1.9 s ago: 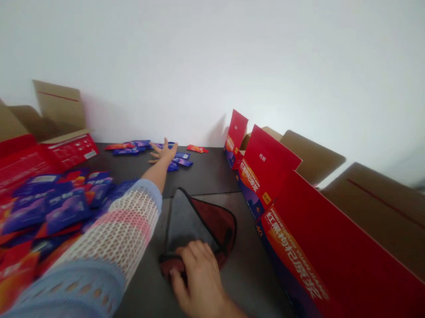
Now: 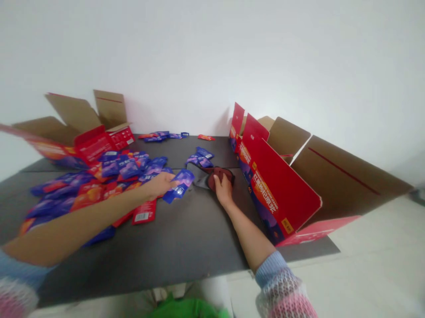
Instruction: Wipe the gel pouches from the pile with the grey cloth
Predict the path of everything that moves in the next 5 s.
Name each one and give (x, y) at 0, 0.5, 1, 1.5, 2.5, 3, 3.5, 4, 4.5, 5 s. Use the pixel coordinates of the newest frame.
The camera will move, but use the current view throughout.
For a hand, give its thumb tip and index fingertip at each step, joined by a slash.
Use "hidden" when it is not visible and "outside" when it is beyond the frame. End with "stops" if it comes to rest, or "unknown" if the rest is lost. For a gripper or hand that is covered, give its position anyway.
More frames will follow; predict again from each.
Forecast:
grey and maroon cloth: (210, 178) (208, 181) (197, 211) (188, 214) (209, 210) (193, 192) (203, 196) (209, 191) (204, 183) (211, 192)
purple gel pouch: (179, 185) (181, 215) (177, 220) (175, 220) (170, 221) (186, 213) (182, 210) (180, 209) (180, 203) (178, 206)
left hand: (183, 186)/(179, 188) (173, 213)/(167, 217) (165, 242)/(171, 226) (150, 252)/(168, 237) (170, 244)/(181, 218) (153, 223)/(178, 223) (189, 238)/(200, 221) (177, 233)/(183, 225) (177, 235)/(184, 213) (178, 226)/(183, 218)
right hand: (215, 177)/(218, 174) (216, 175)/(218, 176) (200, 207)/(204, 192) (165, 250)/(167, 221) (187, 213)/(192, 201) (194, 192)/(190, 183) (200, 203)/(190, 209) (192, 197)/(184, 195) (202, 187)/(204, 180) (193, 197)/(188, 191)

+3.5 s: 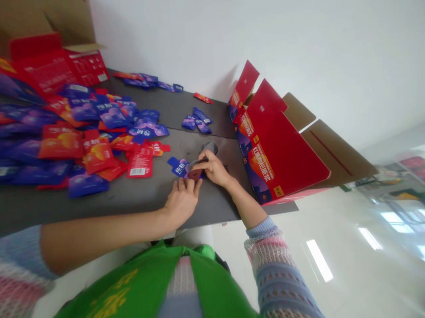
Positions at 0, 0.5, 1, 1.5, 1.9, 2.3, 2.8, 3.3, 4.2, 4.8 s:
grey and maroon cloth: (205, 158) (210, 154) (209, 146) (211, 156) (198, 159) (217, 154) (202, 157) (201, 155) (199, 156) (198, 157)
purple gel pouch: (183, 169) (182, 167) (181, 162) (178, 164) (178, 162) (178, 164) (177, 164) (177, 164) (172, 161) (172, 161)
left hand: (191, 193)/(200, 180) (181, 188)/(184, 183) (178, 190)/(185, 171) (180, 182)/(183, 176) (178, 184)/(180, 189) (180, 185)/(181, 190) (183, 190)/(183, 191) stops
right hand: (202, 164)/(192, 169) (192, 158)/(184, 155) (207, 150)/(208, 143) (193, 158)/(188, 151) (189, 169)/(179, 163) (204, 154)/(194, 151) (186, 168)/(175, 167) (191, 164)/(184, 156) (185, 168)/(175, 166) (186, 167)/(176, 165)

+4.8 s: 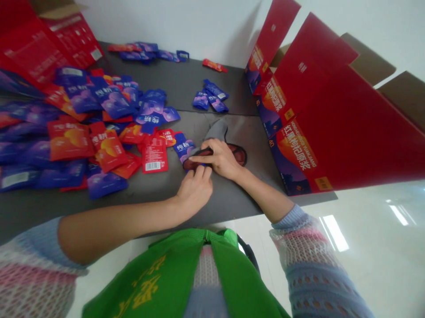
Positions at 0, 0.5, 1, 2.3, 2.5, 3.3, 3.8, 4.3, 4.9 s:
grey and maroon cloth: (216, 144) (238, 138) (221, 143) (247, 134) (240, 133) (243, 132) (220, 145) (246, 135) (223, 133)
purple gel pouch: (187, 151) (187, 148) (206, 167) (205, 162) (205, 161) (205, 162) (205, 171) (206, 161) (194, 139)
left hand: (205, 181)/(204, 181) (201, 173)/(203, 164) (199, 179)/(206, 168) (197, 183)/(204, 169) (197, 183)/(204, 169) (198, 184)/(203, 169) (200, 183)/(204, 170) (201, 190)/(196, 163) (186, 156)/(181, 154)
right hand: (203, 157)/(192, 156) (226, 136)/(213, 132) (205, 158)/(194, 154) (226, 136)/(223, 127) (227, 139)/(218, 130) (227, 135)/(221, 124) (208, 160)/(197, 164) (226, 137)/(219, 130) (223, 151)/(209, 141)

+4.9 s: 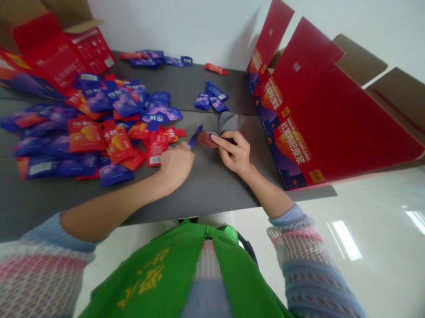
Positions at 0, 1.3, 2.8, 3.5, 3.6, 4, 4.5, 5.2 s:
grey and maroon cloth: (222, 129) (236, 138) (229, 136) (248, 138) (247, 138) (232, 142) (238, 143) (262, 108)
purple gel pouch: (195, 136) (205, 148) (208, 154) (210, 149) (211, 149) (208, 152) (210, 149) (212, 150)
left hand: (187, 151)/(183, 150) (203, 152)/(207, 154) (205, 153)/(207, 159) (204, 153)/(207, 158) (205, 153)/(207, 157) (205, 157)/(205, 160) stops
right hand: (221, 146)/(209, 137) (216, 140)/(206, 135) (218, 145)/(207, 143) (227, 138)/(219, 132) (225, 141)/(216, 135) (216, 155)/(202, 152) (229, 160)/(214, 162) (254, 127)/(242, 115)

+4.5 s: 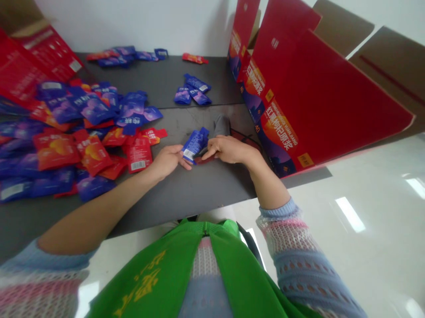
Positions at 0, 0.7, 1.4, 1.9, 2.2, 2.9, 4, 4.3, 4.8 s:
grey and maroon cloth: (223, 136) (238, 94) (227, 132) (232, 134) (228, 134) (228, 135) (230, 134) (231, 135) (211, 132)
purple gel pouch: (195, 146) (196, 147) (190, 148) (170, 141) hidden hidden hidden hidden hidden
purple gel pouch: (183, 96) (183, 96) (183, 96) (183, 96) (183, 96) (183, 96) (183, 96) (179, 90) (170, 133)
left hand: (187, 154)/(191, 157) (189, 153)/(190, 160) (183, 148)/(185, 154) (163, 147)/(162, 146) unknown
right hand: (216, 154)/(200, 159) (233, 117)/(219, 105) (202, 136)/(198, 128) (203, 136)/(200, 129) (203, 136)/(200, 128) (205, 136)/(203, 128) (205, 139)/(201, 129) (205, 139)/(200, 130) (201, 138)/(194, 130)

